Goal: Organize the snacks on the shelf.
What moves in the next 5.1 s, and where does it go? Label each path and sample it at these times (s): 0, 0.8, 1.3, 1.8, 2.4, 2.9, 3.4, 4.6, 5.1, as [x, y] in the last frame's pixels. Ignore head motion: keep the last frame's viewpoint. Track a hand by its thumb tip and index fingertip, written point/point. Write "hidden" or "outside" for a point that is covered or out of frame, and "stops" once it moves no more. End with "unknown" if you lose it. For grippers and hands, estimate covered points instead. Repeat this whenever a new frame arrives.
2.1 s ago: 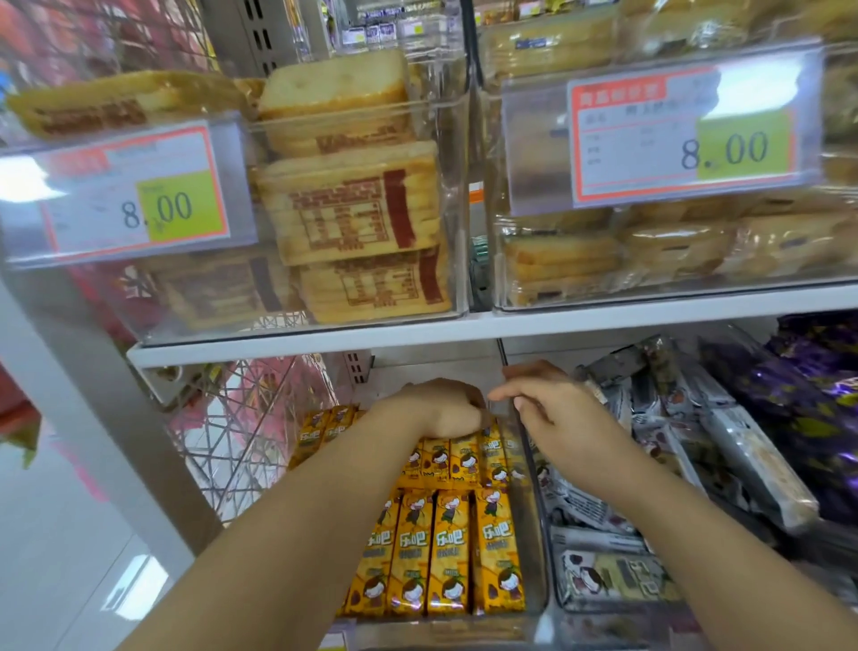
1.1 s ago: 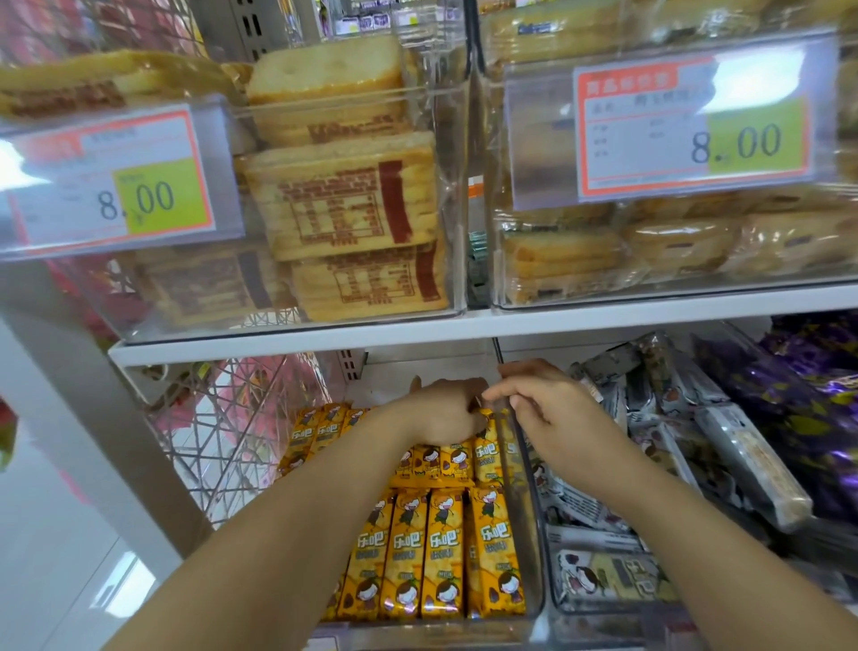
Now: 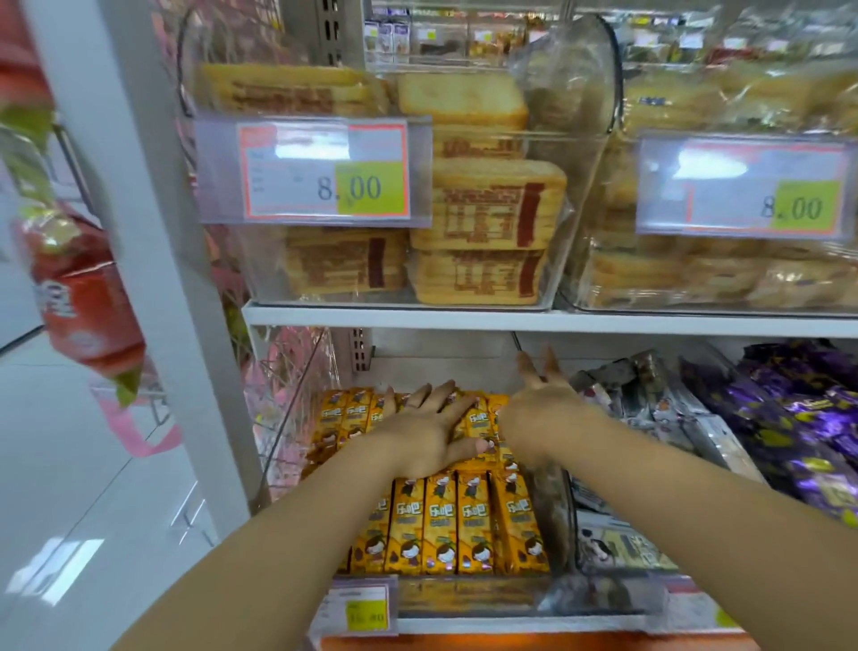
left hand: [486, 438]/[477, 387] [523, 460]/[499, 399] [510, 444]/[510, 384] [512, 444]/[504, 423] [475, 432]/[475, 392] [474, 520]/[484, 459] [411, 450]/[400, 401] [526, 520]/[543, 504] [509, 487]/[530, 455]
right hand: [532, 442]/[511, 419] [524, 392]/[494, 381] [525, 393]/[492, 385] [525, 392]/[492, 386] [518, 542]/[525, 495] [504, 415]/[479, 401] [449, 436]/[458, 428] [568, 500]/[528, 477] [578, 464]/[555, 445]

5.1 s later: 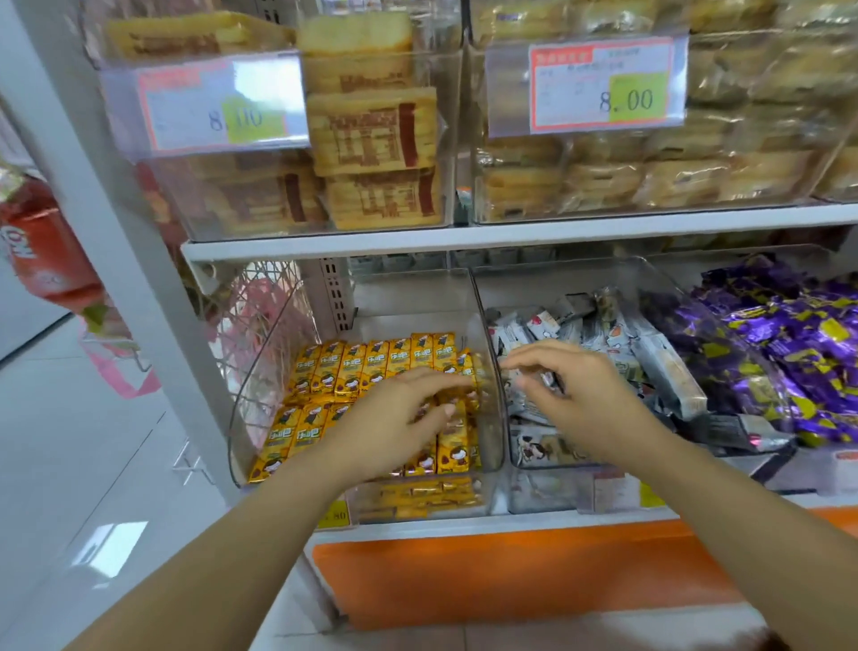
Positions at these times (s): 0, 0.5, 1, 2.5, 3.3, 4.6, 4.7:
left hand: [455, 402]/[476, 375] [499, 371]/[513, 349] [525, 399]/[540, 380] [514, 373]/[523, 361] [516, 367]/[523, 343] stops
right hand: [514, 376]/[494, 362] [546, 437]/[533, 428] [576, 423]/[573, 424] [546, 457]/[497, 404] [538, 344]/[522, 294] [553, 419]/[528, 378] [561, 415]/[541, 379]

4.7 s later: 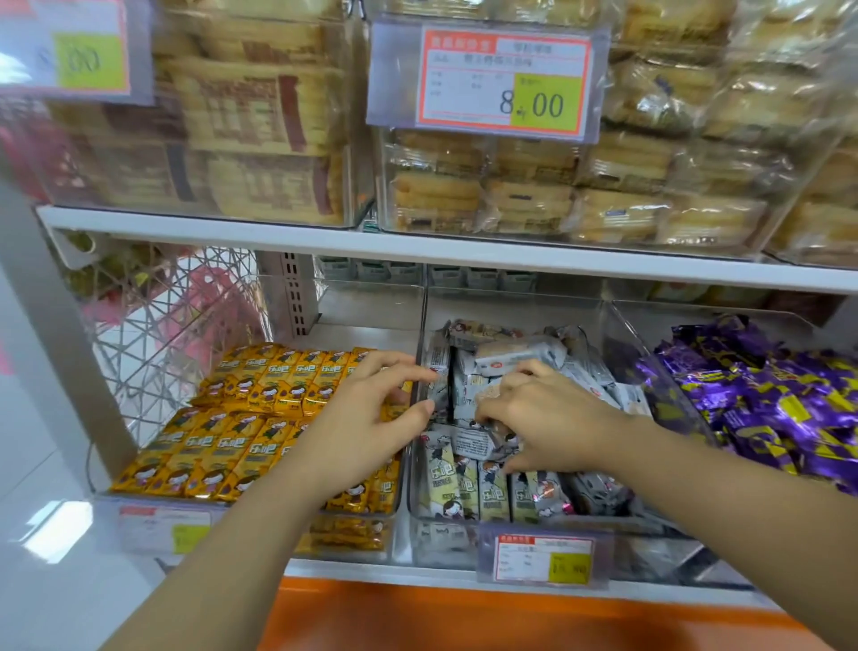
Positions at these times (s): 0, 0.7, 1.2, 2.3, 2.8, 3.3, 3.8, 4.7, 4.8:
white and green snack packet: [466, 440] [473, 467] [471, 487] stops
white and green snack packet: hidden [543, 486] [543, 486] [511, 476] [497, 486] stops
white and green snack packet: hidden hidden hidden hidden hidden [579, 387] [581, 399] [568, 405] [572, 389]
left hand: [433, 400]/[448, 372] [432, 400]/[445, 374] [432, 400]/[446, 374] [432, 398]/[446, 373] [431, 398]/[444, 369] [513, 441]/[526, 430] [501, 446]/[520, 438] [523, 429]/[518, 419] [523, 415]/[518, 410]
right hand: [488, 461]/[476, 418] [476, 416]/[468, 414] [500, 425]/[467, 415] [493, 475]/[504, 441] [535, 451]/[509, 425] [588, 400]/[581, 383] [578, 433]/[564, 425] [590, 355]/[573, 328] [595, 346]/[578, 327]

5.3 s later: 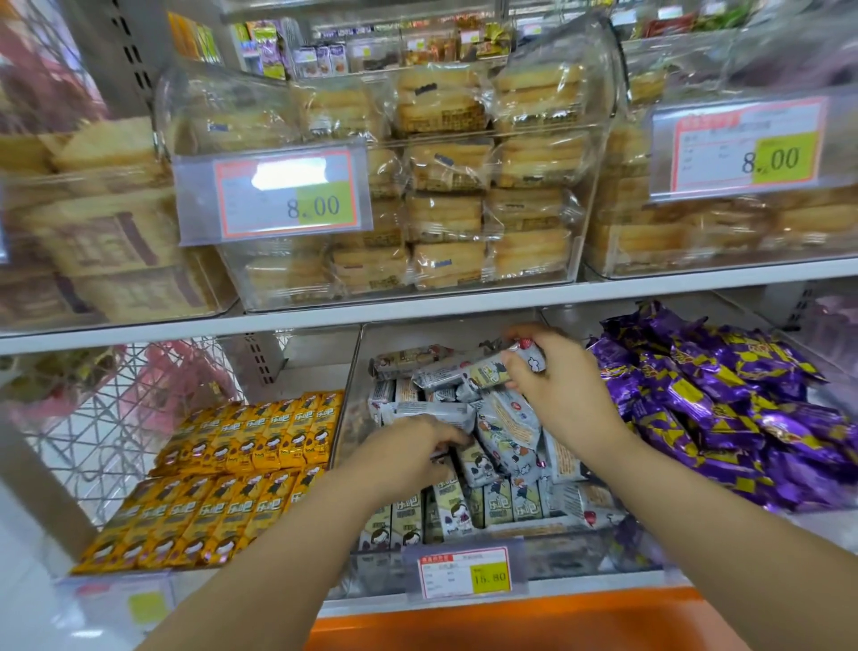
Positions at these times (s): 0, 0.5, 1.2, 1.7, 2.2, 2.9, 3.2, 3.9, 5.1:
white and green snack packet: [503, 368] [513, 374] [496, 433] [533, 438] [520, 419] [420, 449] [413, 449] [449, 469] [464, 502]
white and green snack packet: hidden hidden hidden hidden [463, 440] [399, 505] [395, 513] stops
left hand: [453, 466]/[473, 432] [455, 451]/[498, 440] [460, 510]/[487, 499] [508, 529]/[518, 510] [446, 384]/[434, 405] [401, 446]/[396, 442] [398, 449]/[417, 427] [406, 476]/[417, 440] [464, 459]/[483, 427]
right hand: [502, 347]/[500, 336] [517, 353]/[514, 334] [491, 396]/[495, 377] [519, 419]/[522, 399] [511, 403]/[513, 380] [402, 458]/[398, 417] [420, 463]/[412, 439] [467, 459]/[425, 450] [530, 404]/[504, 385]

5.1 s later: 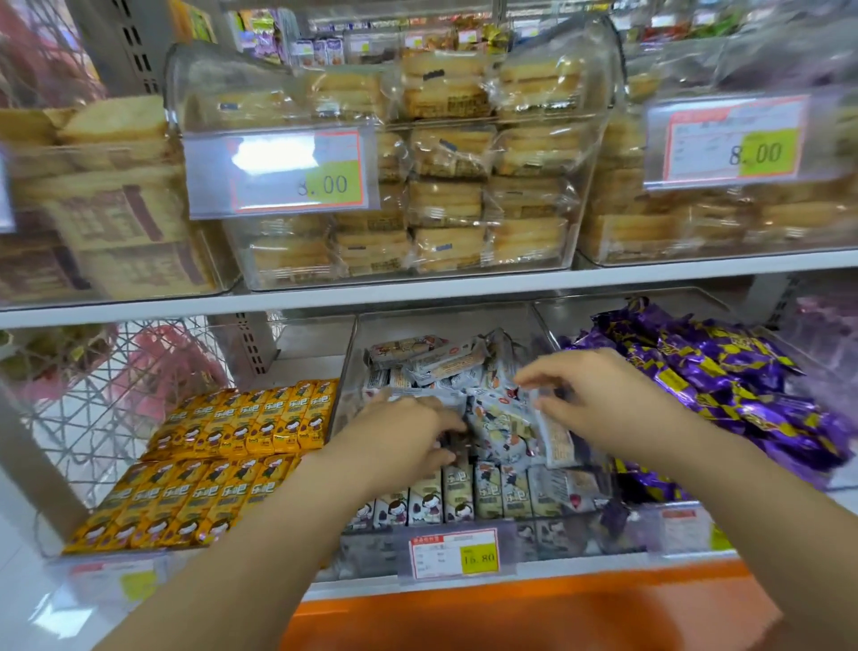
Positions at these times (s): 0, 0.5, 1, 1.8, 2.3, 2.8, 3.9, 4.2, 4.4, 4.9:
white and green snack packet: [570, 489] [582, 485] [579, 437] [524, 410] [563, 398] [571, 393] [571, 391] [573, 393] [575, 395] [569, 399]
white and green snack packet: hidden hidden hidden [515, 450] [520, 457] [532, 422] [548, 474] [546, 474] [545, 475] [563, 488]
left hand: [459, 443]/[477, 414] [550, 492]/[574, 454] [563, 433]/[563, 418] [486, 445]/[492, 436] [505, 426]/[530, 413] [532, 405]/[531, 367] [541, 438]/[563, 424] [521, 434]/[559, 432] [523, 431]/[554, 426] [559, 419]/[552, 400]
right hand: [525, 390]/[500, 372] [576, 479]/[567, 467] [574, 385]/[569, 386] [533, 392]/[513, 381] [557, 389]/[538, 378] [566, 390]/[547, 381] [570, 386]/[552, 382] [574, 390]/[554, 387] [576, 387]/[554, 389] [586, 398]/[564, 384]

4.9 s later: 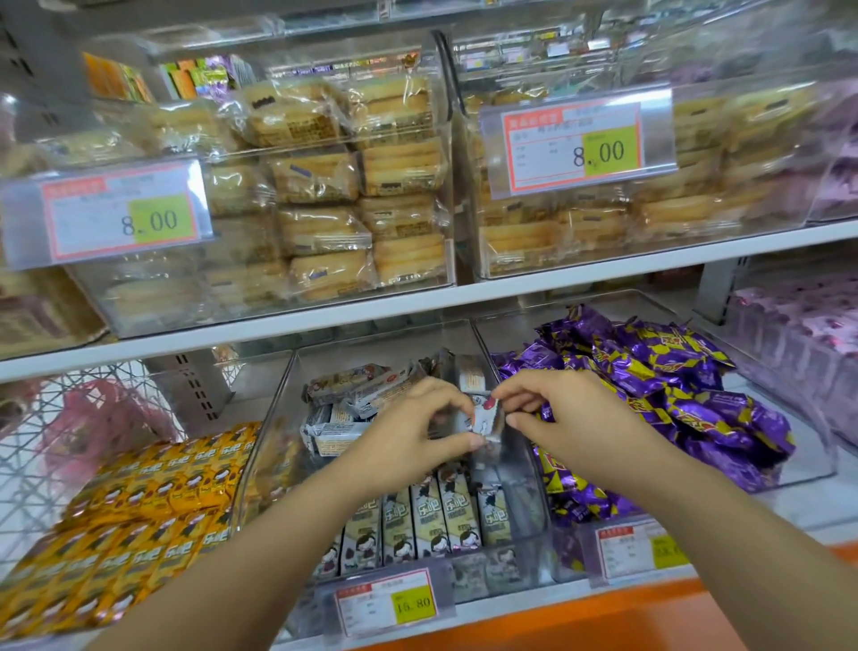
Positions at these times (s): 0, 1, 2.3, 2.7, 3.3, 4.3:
white and green snack packet: [485, 419] [489, 505] hidden hidden hidden hidden
white and green snack packet: hidden [469, 414] [428, 512] [388, 518] stops
white and green snack packet: [342, 440] [342, 440] [334, 447] [326, 443] [342, 432] [422, 510]
left hand: [485, 441]/[481, 421] [462, 427]/[457, 418] [291, 454]/[329, 444] [280, 437]/[307, 423] [341, 383]/[346, 365] [376, 459]/[389, 446]
right hand: [509, 415]/[486, 403] [507, 411]/[489, 399] [459, 467]/[399, 486] [371, 434]/[361, 400] [369, 417]/[341, 412] [420, 486]/[414, 447]

